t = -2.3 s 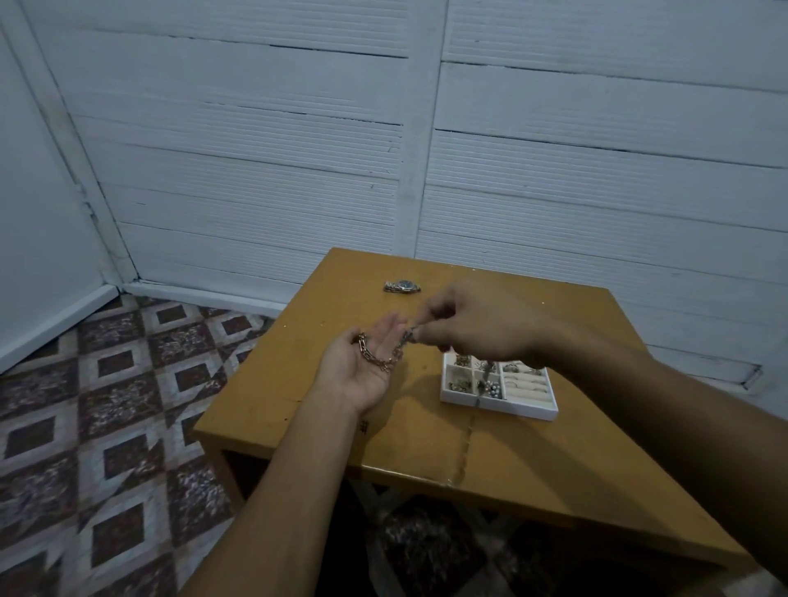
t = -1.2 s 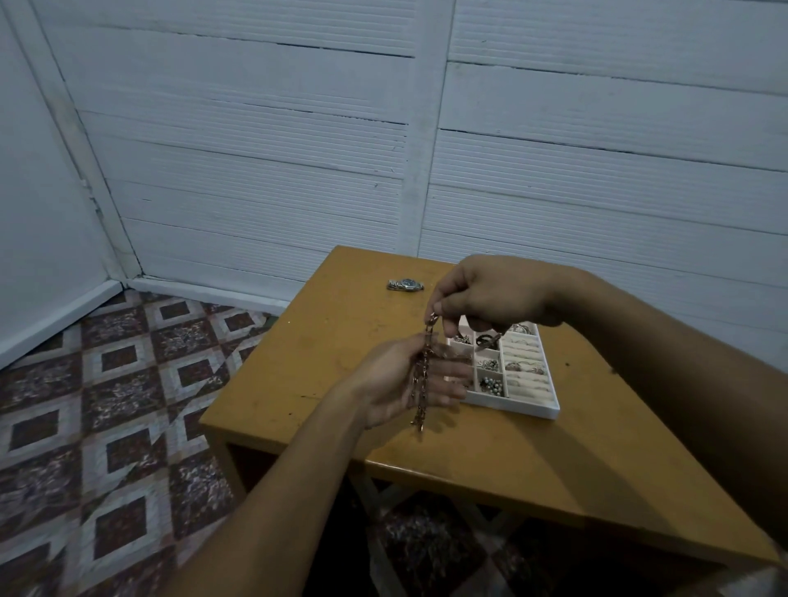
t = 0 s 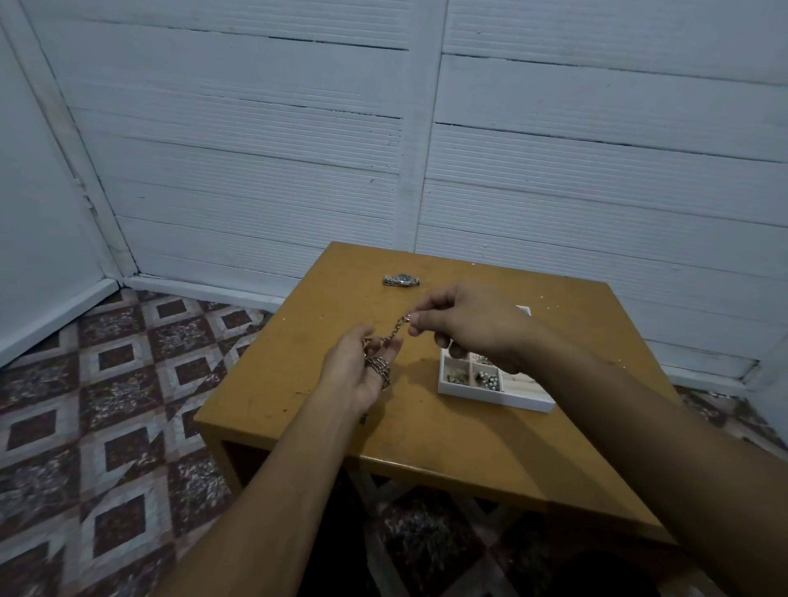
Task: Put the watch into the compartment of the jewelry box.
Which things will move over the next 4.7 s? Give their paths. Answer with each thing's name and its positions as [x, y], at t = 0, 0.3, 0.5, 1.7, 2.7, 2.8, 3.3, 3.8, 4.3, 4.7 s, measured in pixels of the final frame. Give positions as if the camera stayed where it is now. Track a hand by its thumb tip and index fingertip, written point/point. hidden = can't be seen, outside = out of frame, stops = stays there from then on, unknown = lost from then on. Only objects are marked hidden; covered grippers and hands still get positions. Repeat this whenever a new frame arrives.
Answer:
metal chain necklace: [379, 357] [396, 375] [394, 369] [411, 347] [443, 334] [445, 329] [481, 290] [481, 293] [478, 309] [478, 310]
left hand: [376, 326]/[376, 331] [400, 347]/[401, 355] [391, 339]/[414, 342] [393, 319]/[399, 325] [426, 323]/[442, 325] [429, 317]/[445, 319] [463, 277]/[478, 285] [479, 282]/[484, 294] [475, 290]/[472, 298] [464, 300]/[468, 298]
right hand: [413, 319]/[407, 326] [400, 281]/[395, 292] [394, 299]/[389, 302] [437, 358]/[431, 353] [470, 338]/[471, 326] [475, 327]/[471, 311] [500, 289]/[500, 286] [489, 300]/[486, 293] [498, 305]/[489, 303] [498, 302]/[493, 300]

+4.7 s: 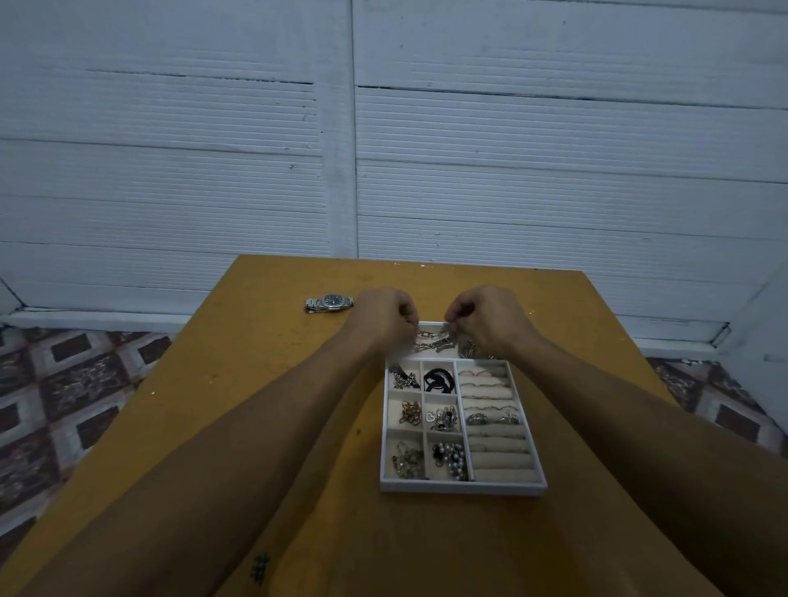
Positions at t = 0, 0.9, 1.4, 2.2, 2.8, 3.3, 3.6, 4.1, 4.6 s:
metal chain necklace: [431, 341] [422, 341] [424, 336] [430, 336] [427, 337] [423, 336] [416, 334] stops
silver wristwatch: [330, 303] [330, 303] [330, 303] [330, 303] [330, 303] [330, 303] [327, 303] [323, 305] [318, 313]
left hand: [411, 328]/[416, 325] [401, 332]/[412, 321] [418, 328]/[411, 322] [401, 336]/[407, 323] [407, 329]/[409, 323] [405, 328]/[403, 319] [350, 322]/[350, 312] [286, 330]/[286, 320] [287, 352]/[284, 331]
right hand: [456, 324]/[449, 323] [437, 352]/[434, 341] [434, 336]/[440, 332] [451, 327]/[448, 330] [445, 333]/[454, 329] [441, 322]/[441, 327] [400, 302]/[394, 299] [318, 300]/[328, 286] [311, 320]/[319, 308]

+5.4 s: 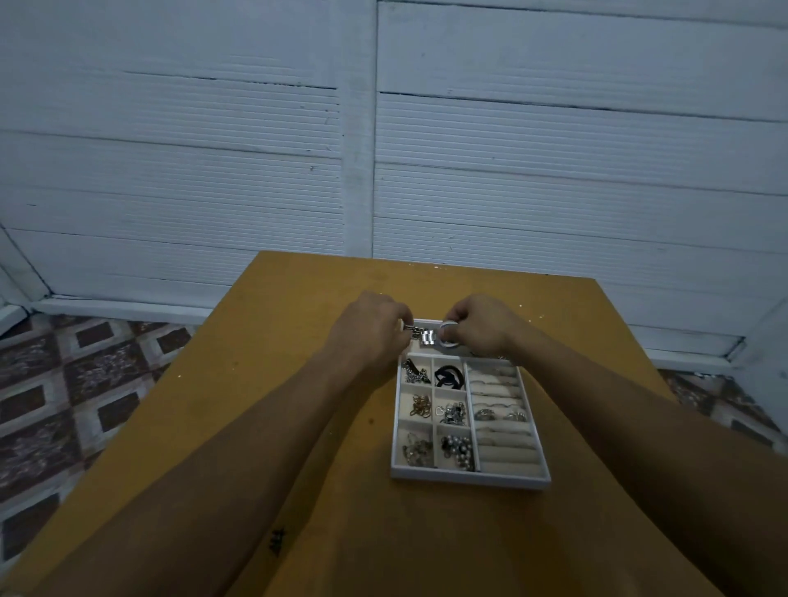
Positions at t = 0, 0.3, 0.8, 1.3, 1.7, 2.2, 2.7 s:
left hand: [408, 323]/[410, 317] [420, 336]/[414, 328] [423, 336]/[415, 328] [421, 346]/[412, 336] [421, 345]/[410, 337] [416, 341]/[411, 327] [410, 413]/[399, 363]
right hand: [435, 331]/[441, 336] [431, 335]/[436, 337] [428, 336]/[440, 335] [454, 341]/[450, 333] [456, 343]/[453, 339] [469, 342]/[453, 337] [532, 420]/[532, 385]

